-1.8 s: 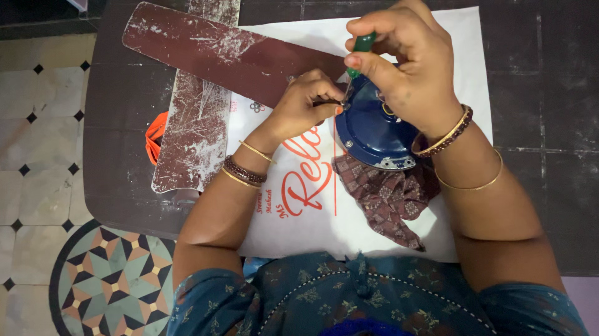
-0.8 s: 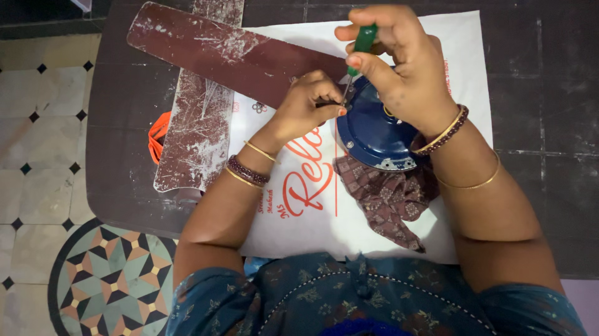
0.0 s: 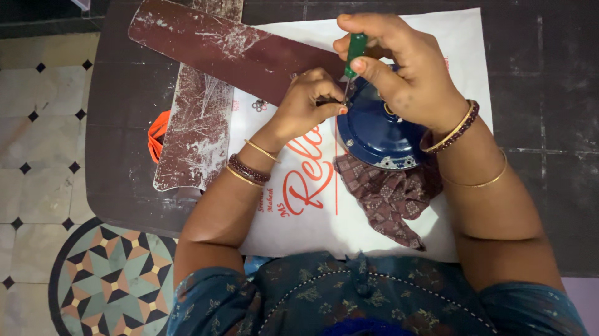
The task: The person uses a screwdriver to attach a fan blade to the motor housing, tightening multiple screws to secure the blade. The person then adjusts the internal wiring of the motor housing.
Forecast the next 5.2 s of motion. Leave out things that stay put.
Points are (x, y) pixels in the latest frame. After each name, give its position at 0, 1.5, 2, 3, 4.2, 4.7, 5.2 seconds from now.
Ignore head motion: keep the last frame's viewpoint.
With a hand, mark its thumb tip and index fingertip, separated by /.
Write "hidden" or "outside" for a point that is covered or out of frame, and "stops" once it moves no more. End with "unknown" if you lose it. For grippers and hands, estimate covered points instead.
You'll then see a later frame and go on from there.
green-handled screwdriver: (353, 64) (352, 63) (356, 64) (352, 67) (366, 58) (361, 67) (359, 63)
left hand: (344, 112)/(339, 102) (346, 112)/(337, 102) (344, 112)/(342, 103) (343, 113)/(346, 100) (339, 108)/(339, 101) (335, 107)/(342, 98) (338, 99)/(343, 86)
right hand: (354, 63)/(350, 26) (355, 61)/(352, 16) (346, 68)/(358, 34) (350, 67)/(347, 39) (349, 50)/(377, 3) (349, 55)/(357, 19) (355, 56)/(356, 13)

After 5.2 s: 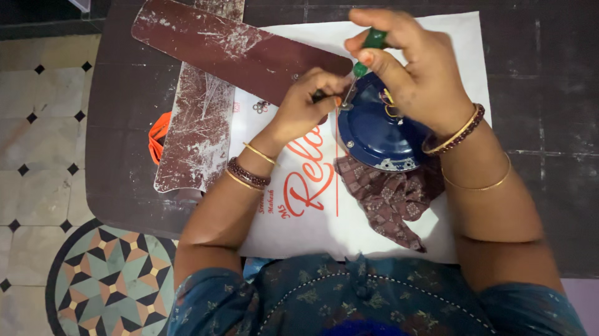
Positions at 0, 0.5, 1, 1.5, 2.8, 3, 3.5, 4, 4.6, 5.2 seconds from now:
green-handled screwdriver: (363, 65) (358, 61) (358, 65) (367, 62) (359, 62) (364, 65) (358, 60) (362, 75) (353, 66) (350, 63)
left hand: (340, 101)/(345, 88) (352, 89)/(351, 86) (361, 87)/(351, 69) (361, 84)/(369, 63) (358, 89)/(348, 75) (355, 90)/(356, 75) (362, 90)/(347, 74) (360, 94)/(358, 69) (357, 80)/(351, 71) (349, 83)/(351, 72)
right hand: (359, 57)/(360, 15) (369, 54)/(360, 10) (350, 59)/(360, 35) (360, 65)/(337, 40) (341, 69)/(370, 45) (354, 73)/(338, 45) (346, 69)/(359, 52) (364, 69)/(347, 59) (355, 62)/(343, 31) (351, 61)/(344, 38)

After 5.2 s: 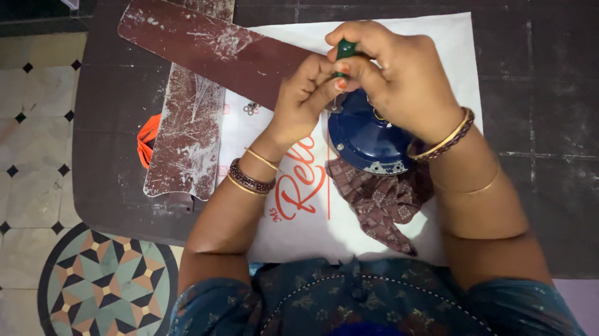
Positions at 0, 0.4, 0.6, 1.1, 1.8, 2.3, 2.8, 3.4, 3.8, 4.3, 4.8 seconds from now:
green-handled screwdriver: (342, 63) (341, 62) (343, 61) (343, 66) (356, 80) (349, 72) (348, 66) (372, 81) (383, 79) (377, 62) (373, 57)
blue fan motor housing: (376, 125) (376, 125) (376, 125) (376, 125) (376, 125) (382, 129) (394, 123) (386, 124) (391, 123) stops
maroon fan blade with bracket: (226, 52) (232, 50) (242, 38) (247, 32) (250, 37) (254, 32) (243, 39) (243, 44) (247, 37) (252, 37) (246, 42)
left hand: (342, 83)/(343, 72) (337, 83)/(348, 73) (336, 82)/(348, 72) (338, 87)/(336, 53) (346, 88)/(352, 73) (345, 144)/(353, 88) (359, 143)/(351, 78) (356, 146)/(353, 81) (349, 103)/(352, 78) (354, 91)/(356, 84) (352, 94)/(357, 87)
right hand: (343, 61)/(336, 38) (336, 60)/(342, 38) (332, 61)/(348, 43) (336, 52)/(335, 29) (359, 54)/(347, 74) (324, 10)/(336, 56) outside/(326, 20) outside/(389, 35) outside/(400, 37) (368, 13)/(350, 38) outside/(361, 34)

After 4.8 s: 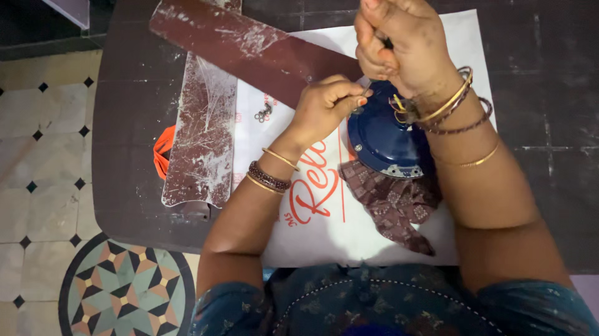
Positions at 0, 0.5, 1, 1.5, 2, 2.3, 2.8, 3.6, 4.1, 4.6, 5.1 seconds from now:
green-handled screwdriver: (382, 62) (388, 73) (372, 71) (375, 64) (374, 58) (376, 56) (373, 59) (367, 61) (404, 51) (390, 53) (390, 52)
maroon fan blade with bracket: (256, 51) (273, 37) (276, 34) (279, 39) (275, 37) (270, 36) (268, 36) (280, 32) (297, 40) stops
left hand: (360, 98)/(365, 92) (364, 127)/(371, 83) (364, 101)/(370, 96) (364, 100)/(369, 97) (363, 99)/(367, 94) (361, 100)/(366, 93) (358, 98)/(365, 93) (354, 104)/(360, 95) (353, 97)/(363, 90) stops
right hand: outside/(369, 40) outside/(398, 29) (368, 39)/(368, 43) (380, 52)/(361, 35) (369, 41)/(370, 26) (368, 34)/(377, 11) (367, 41)/(378, 17) (355, 44)/(368, 18) (416, 16)/(413, 27) (385, 21)/(394, 27) (381, 20)/(393, 30)

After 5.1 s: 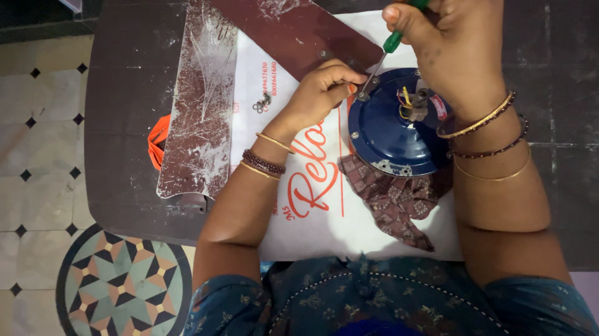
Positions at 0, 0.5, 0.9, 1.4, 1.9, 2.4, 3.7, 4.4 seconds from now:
green-handled screwdriver: (393, 41) (390, 42) (374, 55) (363, 55) (369, 48) (439, 27) (439, 118) (421, 72)
blue fan motor housing: (404, 121) (404, 121) (404, 121) (404, 121) (404, 121) (396, 127) (406, 116) (383, 97)
maroon fan blade with bracket: (298, 30) (296, 30) (295, 32) (296, 29) (304, 26) (310, 33) (357, 12) outside
left hand: (353, 87)/(363, 82) (354, 87)/(363, 82) (365, 88)/(372, 77) (358, 95)/(367, 81) (349, 96)/(367, 79) (362, 99)/(375, 67) (412, 176)/(389, 103) (407, 152)/(365, 85)
right hand: (384, 7)/(397, 17) (381, 10)/(399, 21) (373, 50)/(355, 10) (356, 43)/(357, 25) (362, 26)/(363, 3) (481, 22)/(494, 5) (440, 132)/(444, 115) (420, 86)/(423, 68)

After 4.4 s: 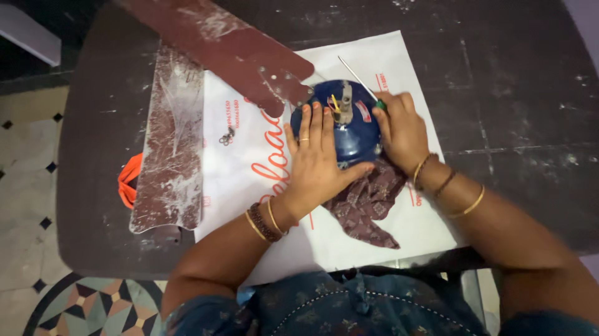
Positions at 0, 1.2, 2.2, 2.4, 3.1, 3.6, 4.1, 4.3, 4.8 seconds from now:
green-handled screwdriver: (374, 98) (380, 122) (381, 126) (382, 123) (371, 118) stops
blue fan motor housing: (341, 123) (334, 115) (330, 110) stops
maroon fan blade with bracket: (225, 43) (169, 168) (165, 153) stops
left hand: (370, 170)/(326, 112) (358, 158)/(335, 113) (321, 111)/(316, 107) (319, 110)/(318, 103) (324, 117)/(329, 102) (324, 111)/(325, 102) (323, 113)/(326, 102) (325, 106)/(326, 101) (326, 110)/(321, 104)
right hand: (375, 110)/(376, 95) (379, 129)/(389, 125) (384, 134)/(392, 132) (385, 132)/(394, 131) (365, 130)/(367, 129) (362, 126)/(365, 125) stops

